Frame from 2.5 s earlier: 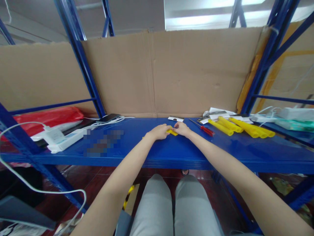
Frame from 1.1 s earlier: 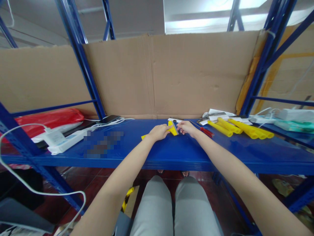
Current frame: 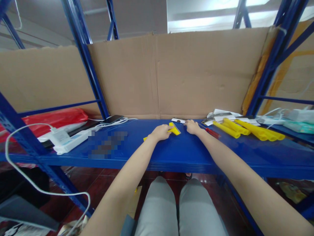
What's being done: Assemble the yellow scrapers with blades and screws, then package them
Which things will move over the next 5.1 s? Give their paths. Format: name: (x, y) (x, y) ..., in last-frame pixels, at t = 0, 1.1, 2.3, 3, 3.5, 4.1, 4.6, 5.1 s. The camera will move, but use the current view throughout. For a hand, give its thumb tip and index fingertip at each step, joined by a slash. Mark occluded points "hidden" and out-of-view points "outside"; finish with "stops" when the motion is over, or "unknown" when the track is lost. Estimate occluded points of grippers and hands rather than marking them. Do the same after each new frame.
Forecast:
left hand: (170, 132)/(173, 128) (176, 135)/(181, 132) (177, 136)/(182, 132) (174, 133)/(177, 127) (174, 131)/(176, 126) (172, 132)/(175, 126) (168, 130)/(173, 125) (167, 126)/(172, 122)
right hand: (187, 126)/(183, 127) (179, 126)/(180, 127) (178, 126)/(178, 124) (179, 124)/(179, 123) (176, 125)/(178, 128) (173, 125)/(177, 128) (172, 124)/(176, 128) (178, 120)/(178, 124)

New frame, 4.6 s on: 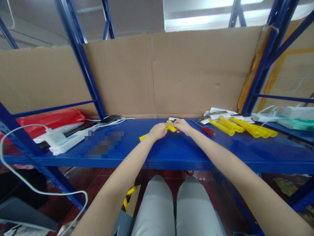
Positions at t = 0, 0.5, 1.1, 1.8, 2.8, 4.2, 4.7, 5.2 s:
yellow T-shaped scraper: (162, 131) (160, 127) (158, 128) (157, 128) (168, 133) stops
left hand: (164, 129)/(170, 124) (164, 126)/(169, 121) (163, 125)/(166, 120) (163, 125)/(167, 120) (172, 124)/(172, 121) (171, 128)/(172, 124) unknown
right hand: (169, 123)/(173, 127) (175, 119)/(174, 123) (182, 125)/(180, 123) (184, 126)/(182, 127) (185, 127)/(184, 128) (174, 125)/(172, 126) (176, 125)/(174, 127) (176, 123)/(174, 124)

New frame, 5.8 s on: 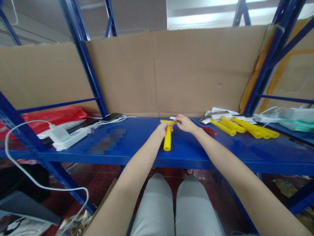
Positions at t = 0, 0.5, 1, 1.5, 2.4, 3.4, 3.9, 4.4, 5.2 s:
yellow T-shaped scraper: (168, 133) (168, 133) (168, 132) (168, 132) (167, 132) (165, 131) (165, 131) (166, 131) (160, 124)
red-handled screwdriver: (205, 128) (205, 128) (205, 128) (205, 127) (198, 118) (194, 118) (193, 118) (193, 117) (191, 113)
left hand: (173, 123)/(175, 122) (172, 126)/(173, 121) (171, 125)/(172, 121) (170, 125)/(170, 121) (170, 125)/(169, 122) (166, 124)/(166, 121) (166, 124)/(166, 122) (167, 124)/(166, 121) (164, 118)/(163, 115)
right hand: (178, 122)/(173, 123) (178, 122)/(171, 123) (190, 119)/(187, 115) (200, 128)/(203, 125) (201, 121)/(199, 119) (196, 119)/(195, 118) (196, 119)/(195, 118) (196, 117)/(195, 117) (196, 114)/(194, 114)

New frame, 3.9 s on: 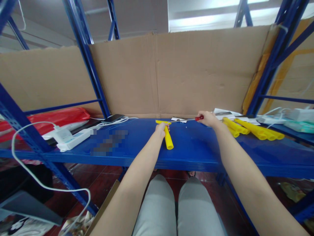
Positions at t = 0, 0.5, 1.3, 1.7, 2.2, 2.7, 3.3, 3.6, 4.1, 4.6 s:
yellow T-shaped scraper: (167, 132) (167, 132) (162, 125) (155, 119) (150, 119) (150, 118) (151, 121) stops
red-handled screwdriver: (195, 119) (195, 118) (193, 115) (190, 114) (184, 116) (184, 116) (181, 122) stops
left hand: (168, 125)/(167, 123) (169, 125)/(167, 122) (166, 119)/(165, 116) (162, 114)/(163, 111) (156, 111)/(157, 107) (156, 111)/(156, 106) (157, 114)/(158, 109) stops
right hand: (198, 120)/(196, 119) (198, 118)/(197, 118) (198, 115)/(196, 115) (195, 115)/(193, 115) (189, 119)/(188, 117) (189, 118)/(188, 116) (181, 126)/(186, 126) stops

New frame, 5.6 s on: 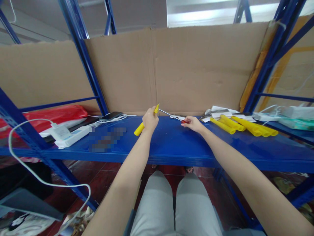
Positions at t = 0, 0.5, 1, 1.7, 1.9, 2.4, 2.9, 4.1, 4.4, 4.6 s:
left hand: (154, 111)/(156, 106) (156, 113)/(156, 110) (154, 117)/(154, 117) (153, 116)/(152, 117) (155, 115)/(154, 114) (156, 113)/(155, 110) (154, 112)/(154, 108) stops
right hand: (180, 124)/(185, 122) (180, 126)/(185, 123) (179, 127)/(183, 129) (179, 126)/(183, 129) (178, 128)/(182, 127) (177, 124)/(182, 127) (181, 126)/(182, 122) (179, 124)/(179, 124) (180, 124)/(184, 122) (180, 124)/(182, 123)

